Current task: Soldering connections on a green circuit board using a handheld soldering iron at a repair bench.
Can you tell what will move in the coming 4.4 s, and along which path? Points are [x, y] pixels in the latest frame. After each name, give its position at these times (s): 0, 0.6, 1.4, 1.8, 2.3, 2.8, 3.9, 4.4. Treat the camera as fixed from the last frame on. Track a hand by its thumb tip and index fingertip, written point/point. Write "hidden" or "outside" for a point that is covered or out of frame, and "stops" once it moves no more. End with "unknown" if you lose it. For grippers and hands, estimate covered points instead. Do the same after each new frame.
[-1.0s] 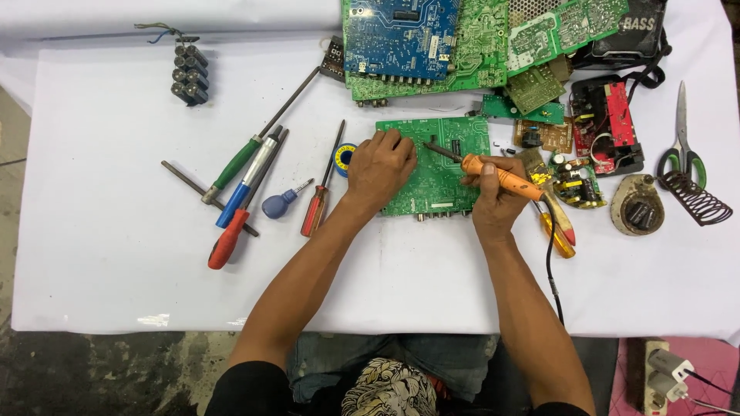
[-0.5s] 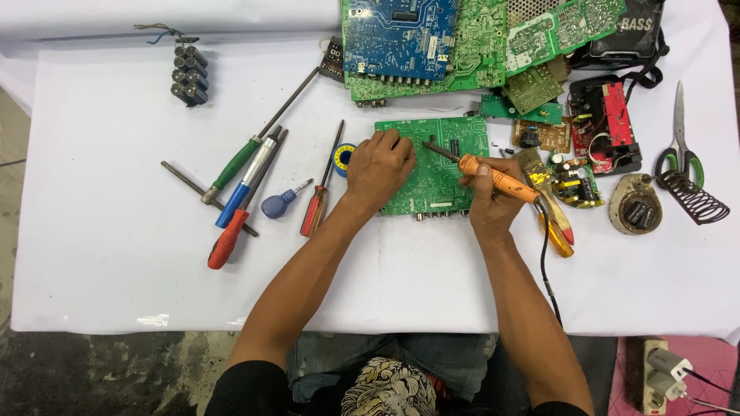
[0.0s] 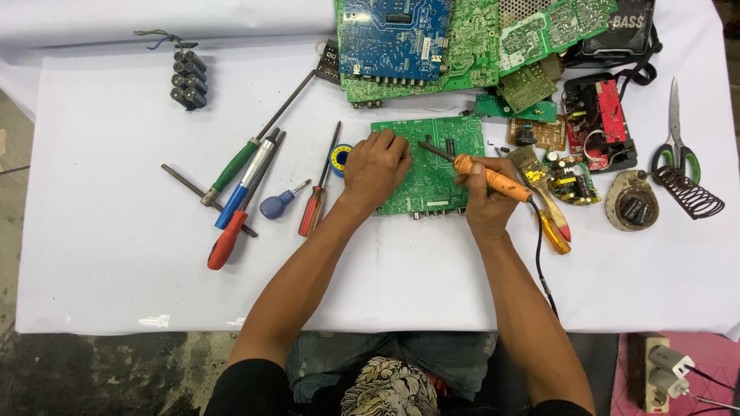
orange-handled soldering iron: [475, 170] [485, 164] [481, 165] [480, 166] [479, 166] [471, 173] [500, 170] [498, 167]
left hand: [405, 149]/[399, 152] [406, 149]/[401, 149] [404, 147]/[401, 147] [404, 146]/[399, 149] [404, 145]/[399, 150] [403, 146]/[398, 152] [400, 151]/[399, 151] [388, 197]/[388, 195]
right hand: [478, 163]/[471, 160] [493, 156]/[481, 154] [488, 159]/[477, 156] [486, 158]/[476, 154] [484, 159]/[475, 155] [465, 164]/[464, 163] [526, 161]/[499, 163] [505, 179]/[502, 158]

